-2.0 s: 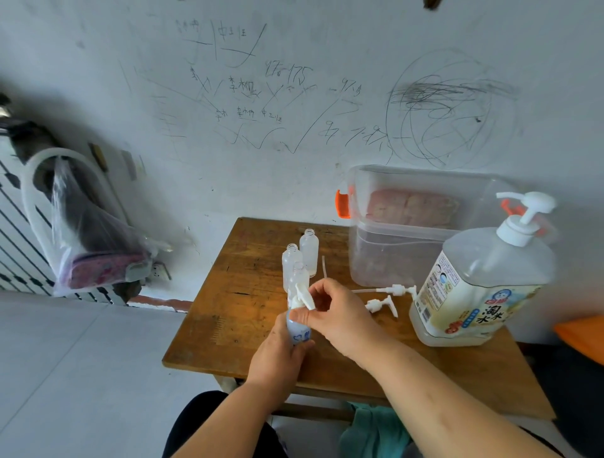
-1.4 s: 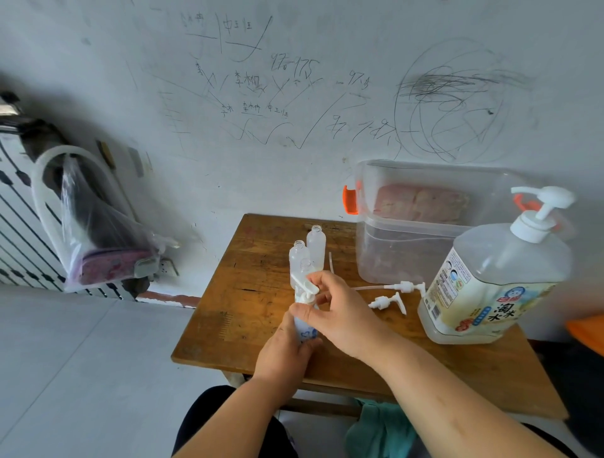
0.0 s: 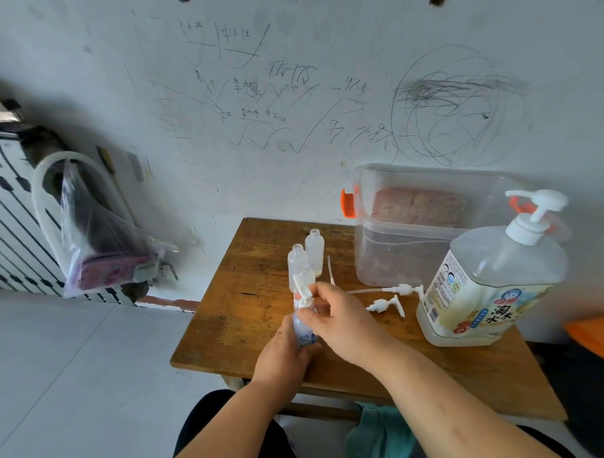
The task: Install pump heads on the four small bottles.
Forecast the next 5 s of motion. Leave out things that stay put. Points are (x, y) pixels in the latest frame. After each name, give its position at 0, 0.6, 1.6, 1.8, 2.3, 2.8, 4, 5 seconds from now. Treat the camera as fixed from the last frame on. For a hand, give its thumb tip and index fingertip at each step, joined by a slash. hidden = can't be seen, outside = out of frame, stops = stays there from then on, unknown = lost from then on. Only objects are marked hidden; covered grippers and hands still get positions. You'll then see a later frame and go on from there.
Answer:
small bottle with blue print: (305, 330) (306, 332) (282, 318) (242, 299) stops
cream white pump head: (304, 295) (308, 303) (279, 289) (234, 274) (235, 268) stops
small translucent bottle: (306, 274) (306, 274) (306, 274) (306, 274) (306, 274) (306, 274) (330, 323) (325, 322)
white pump head: (381, 305) (381, 305) (381, 305) (371, 307) (376, 306) (375, 305) (361, 240) (329, 293)
left hand: (318, 338)/(304, 308) (317, 339)/(304, 308) (296, 331)/(281, 304) (258, 312)/(240, 292) (259, 309)/(229, 289) (290, 307)/(280, 290) (336, 324)/(315, 292) (334, 328)/(320, 297)
right hand: (293, 308)/(299, 290) (294, 310)/(305, 295) (316, 313)/(321, 285) (365, 303)/(366, 287) (362, 305)/(371, 291) (374, 306)/(384, 289) (344, 250)/(349, 232) (316, 301)/(322, 283)

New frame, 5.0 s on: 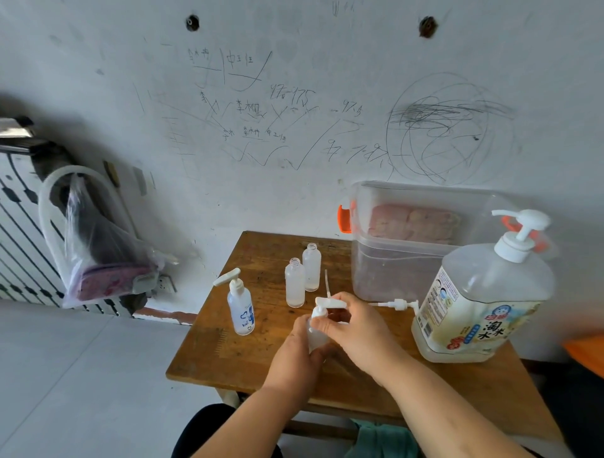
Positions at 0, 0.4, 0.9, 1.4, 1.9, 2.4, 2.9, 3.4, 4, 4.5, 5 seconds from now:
small translucent bottle: (317, 336) (316, 336) (316, 336) (316, 336) (316, 339) (318, 342) (318, 343) (317, 342) (249, 343) (221, 328) (216, 327)
white pump head: (322, 308) (319, 308) (316, 304) (318, 305) (317, 308) (323, 308) (325, 312) (324, 312) (245, 318) (219, 301) (214, 300)
left hand: (329, 342)/(315, 311) (325, 344)/(317, 313) (325, 345)/(317, 316) (327, 348)/(316, 317) (327, 347)/(317, 319) (328, 349)/(317, 323) (327, 351)/(318, 322) (320, 348)/(315, 323) (264, 350)/(244, 327) (236, 337)/(206, 314) (229, 336)/(195, 301)
right hand: (311, 315)/(317, 298) (304, 320)/(311, 298) (305, 315)/(310, 294) (308, 318)/(313, 295) (306, 317)/(311, 297) (306, 319)/(320, 304) (310, 323)/(321, 305) (306, 319)/(318, 308) (293, 297)/(303, 256) (285, 281)/(305, 259) (285, 279)/(301, 268)

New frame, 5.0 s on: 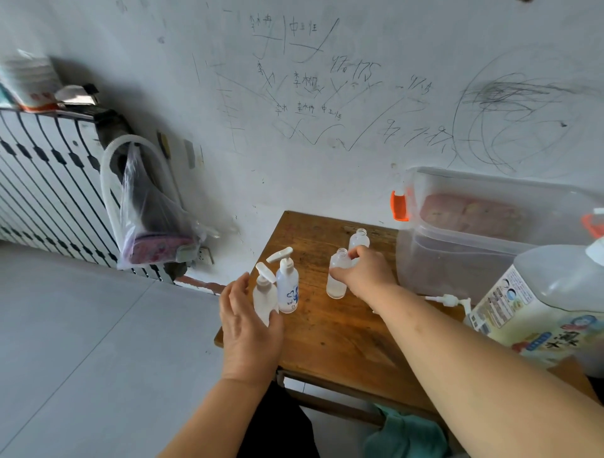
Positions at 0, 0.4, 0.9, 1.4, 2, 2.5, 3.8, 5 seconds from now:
small translucent bottle: (339, 274) (356, 305) (357, 313) (343, 312) (346, 311) (347, 311) (363, 324) (361, 328)
white pump head: (450, 300) (450, 300) (464, 302) (411, 311) (419, 298) (413, 269) (377, 296) (377, 300)
left hand: (277, 312)/(247, 276) (316, 314)/(304, 276) (374, 321)/(349, 286) (360, 322)/(334, 288) (358, 323)/(333, 287) (358, 324)/(334, 286) (375, 336)/(358, 299) (373, 338)/(355, 303)
right hand: (332, 262)/(348, 252) (347, 304)/(358, 277) (438, 320)/(439, 290) (428, 321)/(424, 302) (428, 299)/(426, 278) (422, 273)/(409, 243) (362, 305)/(369, 285) (359, 304)/(373, 292)

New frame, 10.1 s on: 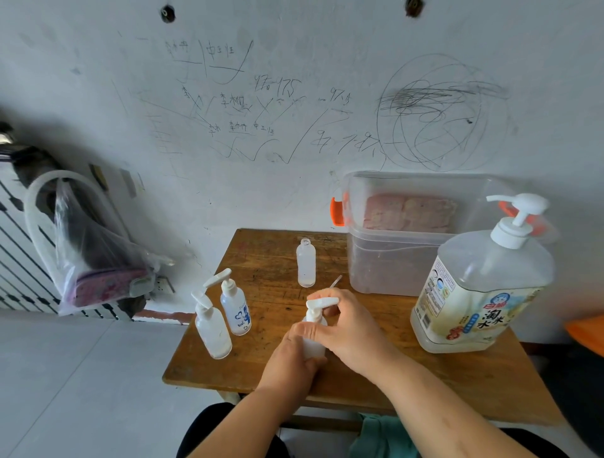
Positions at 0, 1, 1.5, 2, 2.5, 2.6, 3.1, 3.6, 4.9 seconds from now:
left hand: (324, 354)/(309, 322) (323, 353)/(309, 319) (323, 354)/(310, 317) (323, 355)/(311, 320) (321, 356)/(311, 318) (322, 357)/(310, 319) (321, 356)/(308, 317) (332, 332)/(321, 298) (336, 340)/(322, 309)
right hand: (298, 321)/(310, 293) (300, 318)/(313, 303) (300, 320)/(309, 302) (299, 322)/(307, 298) (299, 319)/(314, 303) (295, 323)/(313, 299) (303, 317)/(317, 303) (305, 314)/(298, 288) (304, 315)/(316, 302)

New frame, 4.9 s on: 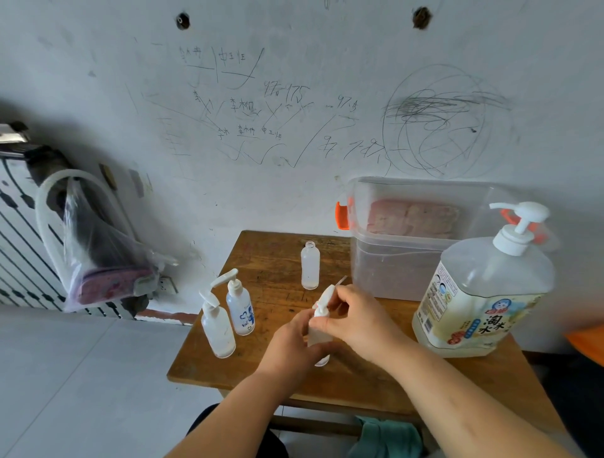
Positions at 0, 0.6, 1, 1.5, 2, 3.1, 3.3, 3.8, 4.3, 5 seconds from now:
small translucent bottle: (320, 339) (318, 340) (286, 322) (279, 321) stops
white pump head: (323, 303) (322, 305) (285, 294) (277, 289) stops
small translucent bottle: (311, 265) (311, 265) (311, 265) (311, 265) (311, 265) (318, 257) (337, 287) (346, 326) (349, 332) (347, 333)
white pump head: (342, 280) (342, 280) (342, 280) (312, 314) (341, 305) (429, 264) (433, 246) (411, 250) (367, 304) (370, 299)
left hand: (339, 342)/(326, 311) (333, 345)/(321, 313) (304, 328)/(279, 298) (294, 332)/(259, 294) (296, 347)/(277, 333) (326, 258)/(306, 246) (349, 283)/(325, 263) (362, 329)/(341, 300) (362, 342)/(347, 308) (359, 344)/(346, 311)
right hand: (308, 316)/(320, 304) (310, 313)/(319, 291) (331, 318)/(332, 294) (326, 318)/(308, 297) (335, 307)/(334, 287) (389, 277)/(396, 263) (394, 257)/(397, 243) (376, 252)/(379, 241) (342, 308)/(350, 296) (341, 308)/(352, 293)

